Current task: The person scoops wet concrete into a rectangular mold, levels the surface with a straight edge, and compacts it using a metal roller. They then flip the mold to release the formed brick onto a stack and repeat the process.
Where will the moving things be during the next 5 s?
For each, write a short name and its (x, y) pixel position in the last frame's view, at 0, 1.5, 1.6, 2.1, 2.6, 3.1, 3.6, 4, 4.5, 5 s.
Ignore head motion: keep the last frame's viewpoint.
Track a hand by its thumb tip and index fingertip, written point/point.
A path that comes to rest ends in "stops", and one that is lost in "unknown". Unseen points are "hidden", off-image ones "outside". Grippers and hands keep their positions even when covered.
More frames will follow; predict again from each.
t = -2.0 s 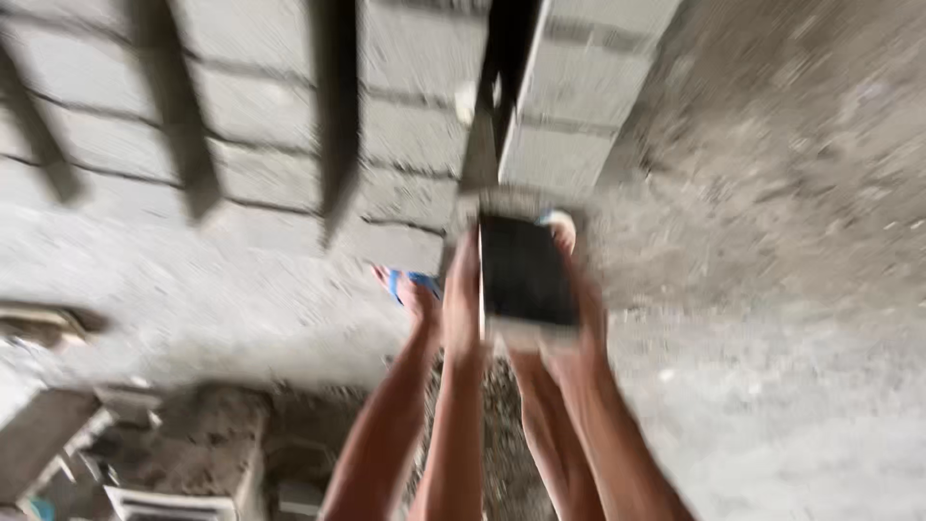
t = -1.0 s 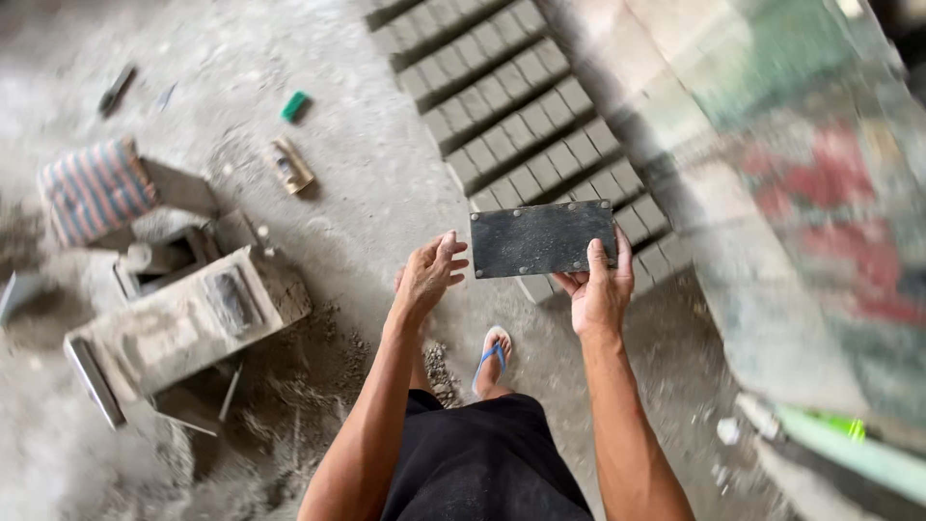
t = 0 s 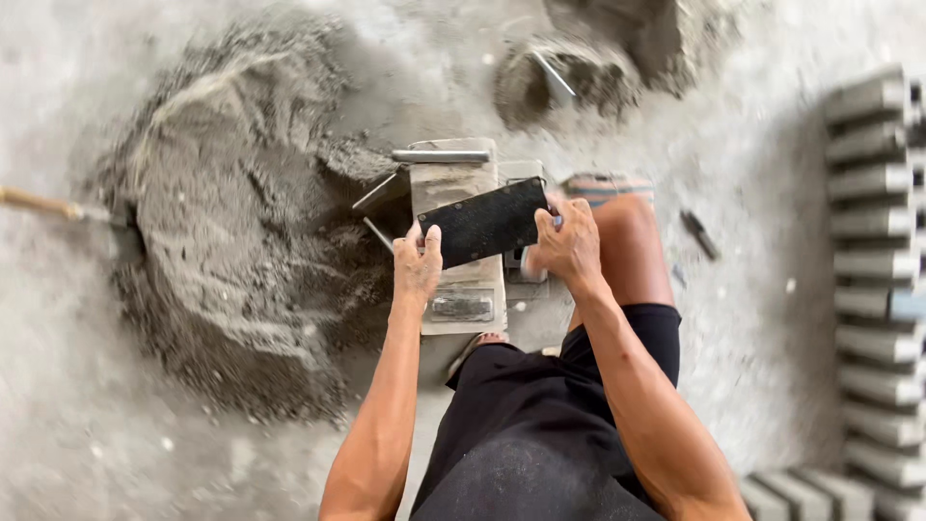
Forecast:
black rectangular base plate: (483, 221) (423, 218) (441, 224) (454, 226) stops
metal brick mold with handles: (521, 253) (521, 253) (521, 253) (521, 253) (521, 253) (521, 253) (533, 234) (496, 222) (453, 225) (458, 224)
left hand: (439, 235)/(427, 235) (437, 230)/(417, 259) (453, 235)/(435, 262) (468, 237)/(447, 263) (483, 254)/(487, 260) (528, 275)/(526, 278) (525, 290)/(529, 291) (483, 290)/(495, 284) (434, 291)/(442, 287) (391, 242)/(389, 247)
right hand: (543, 220)/(550, 205) (431, 192)/(422, 187) (448, 198)/(438, 191) (462, 203)/(451, 193) (475, 185)/(485, 183) (526, 188)/(516, 188) (522, 187)/(532, 186) (478, 161)/(490, 167) (433, 161)/(447, 166) (379, 199)/(377, 198)

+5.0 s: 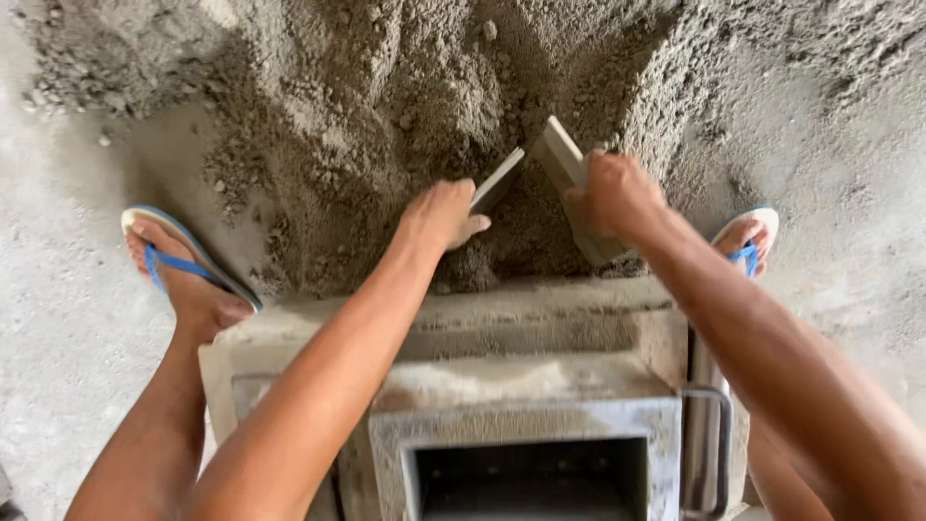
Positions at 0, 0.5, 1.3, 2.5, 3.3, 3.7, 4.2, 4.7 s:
flat metal scraper: (493, 181) (335, 174) (384, 197) (475, 415) outside (443, 167) (302, 295) (415, 472)
flat metal scraper: (574, 181) (608, 153) (512, 179) (725, 383) outside (631, 293) (450, 346) outside
left hand: (479, 228)/(465, 217) (313, 205)/(305, 216) (379, 252)/(372, 259) (437, 483)/(439, 440) outside (427, 246)/(415, 215) (297, 336)/(283, 273) outside/(391, 492)
right hand: (592, 199)/(592, 189) (633, 171)/(652, 180) (518, 213)/(513, 228) (703, 467)/(729, 439) outside (680, 315)/(683, 322) (495, 358)/(489, 323) outside

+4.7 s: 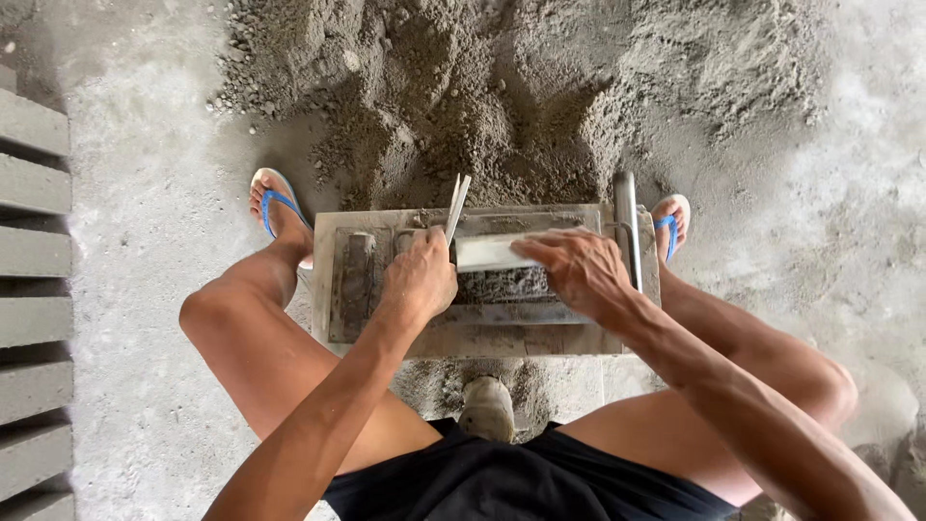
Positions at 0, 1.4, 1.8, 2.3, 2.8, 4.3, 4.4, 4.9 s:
flat metal scraper: (456, 211) (450, 224) (490, 205) (383, 212) (454, 116) (479, 166) stops
flat metal scraper: (499, 252) (554, 205) (558, 329) (688, 239) (580, 118) (547, 165) stops
wooden press block with handle: hidden hidden hidden hidden hidden (266, 458) (266, 458) (276, 417)
left hand: (444, 274)/(437, 248) (458, 294)/(442, 262) (458, 249)/(467, 230) (378, 267)/(379, 228) (441, 137)/(437, 126) (238, 391)/(200, 379) (263, 423)/(225, 420) (293, 422)/(269, 414)
right hand: (554, 255)/(522, 251) (595, 259)/(577, 230) (601, 315)/(582, 312) (687, 287)/(704, 322) (591, 141)/(600, 148) (306, 267)/(278, 247) (204, 335)/(189, 326) (251, 392)/(256, 391)

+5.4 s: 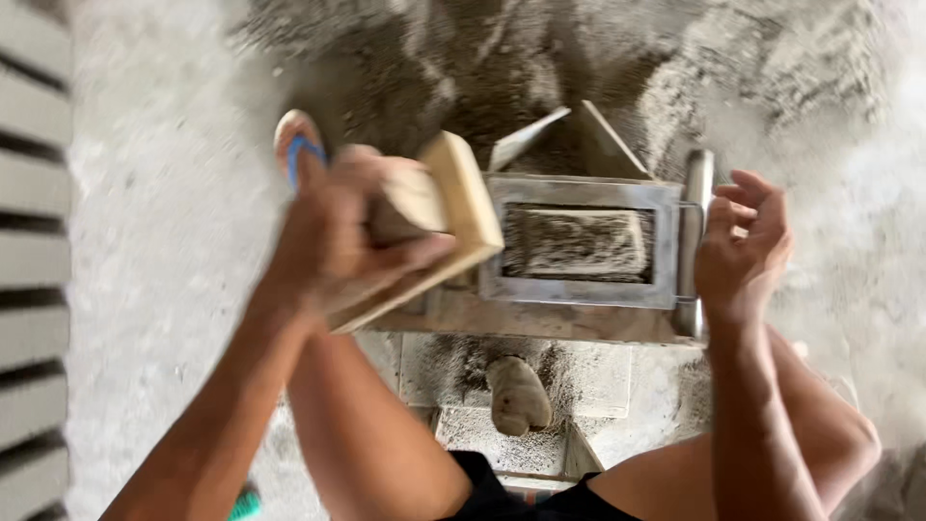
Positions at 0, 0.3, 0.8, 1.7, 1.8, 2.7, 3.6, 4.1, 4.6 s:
wooden press block with handle: (412, 224) (642, 216) (625, 224) (583, 227) (583, 229) (572, 230) (574, 235) (584, 233) (570, 223)
metal pipe roller: (693, 242) (693, 242) (729, 233) (721, 314) (783, 279) (714, 273) (650, 290) (641, 292) (622, 286)
left hand: (439, 256)/(415, 186) (687, 259)/(658, 208) (672, 269)/(648, 214) (532, 286)/(540, 197) (532, 286)/(536, 199) (532, 289)/(535, 203) (527, 292)/(533, 205) (533, 290)/(535, 199) (530, 279)/(532, 193)
right hand: (719, 207)/(720, 193) (705, 229)/(716, 246) (716, 228)/(716, 230) (680, 254)/(653, 278) (746, 237)/(708, 251) (688, 237)/(665, 274) (634, 251)/(622, 290) (630, 253)/(613, 280) (620, 253)/(597, 289)

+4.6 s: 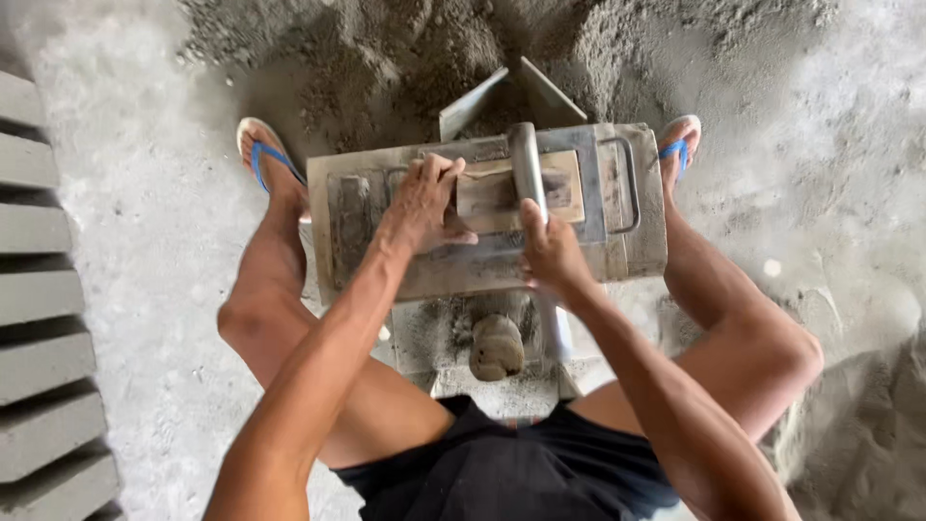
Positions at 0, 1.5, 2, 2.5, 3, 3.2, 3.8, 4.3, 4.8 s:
wooden press block with handle: (499, 194) (471, 196) (509, 203) (245, 231) (294, 320) (302, 291) hidden hidden hidden
metal pipe roller: (540, 242) (527, 198) (593, 191) stops
light gray straight-edge scraper: (802, 345) (802, 345) (802, 345) (802, 345) (802, 345) (802, 345) (802, 345) (802, 345) (761, 380)
left hand: (475, 251)/(462, 173) (492, 220)/(479, 189) (530, 223)/(514, 189) (290, 262)/(252, 215) (327, 323)/(300, 305) (329, 268)/(297, 247) (528, 212)/(521, 169) (601, 230)/(579, 184) (769, 308)/(733, 297)
right hand: (533, 213)/(525, 249) (541, 191)/(541, 185) (570, 222)/(557, 199) (320, 245)/(291, 213) (333, 318)/(320, 297) (319, 276)/(301, 253) (545, 216)/(570, 181) (688, 246)/(764, 206) (755, 381)/(768, 389)

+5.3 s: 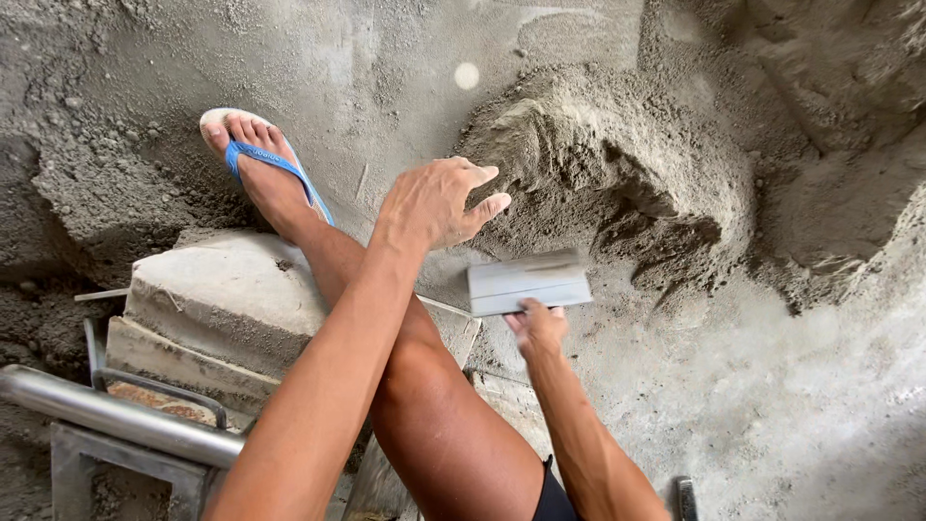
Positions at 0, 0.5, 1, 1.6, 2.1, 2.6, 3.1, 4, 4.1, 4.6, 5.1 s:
light gray straight-edge scraper: (530, 284) (569, 214) (310, 325) outside outside outside outside outside outside outside outside
left hand: (510, 198)/(494, 176) (449, 194)/(448, 158) outside outside outside outside outside outside outside outside outside
right hand: (525, 305)/(552, 311) (557, 236)/(576, 236) (365, 334)/(400, 331) outside outside outside/(23, 463) outside outside outside/(61, 517) (34, 462)/(29, 411) outside/(86, 500)

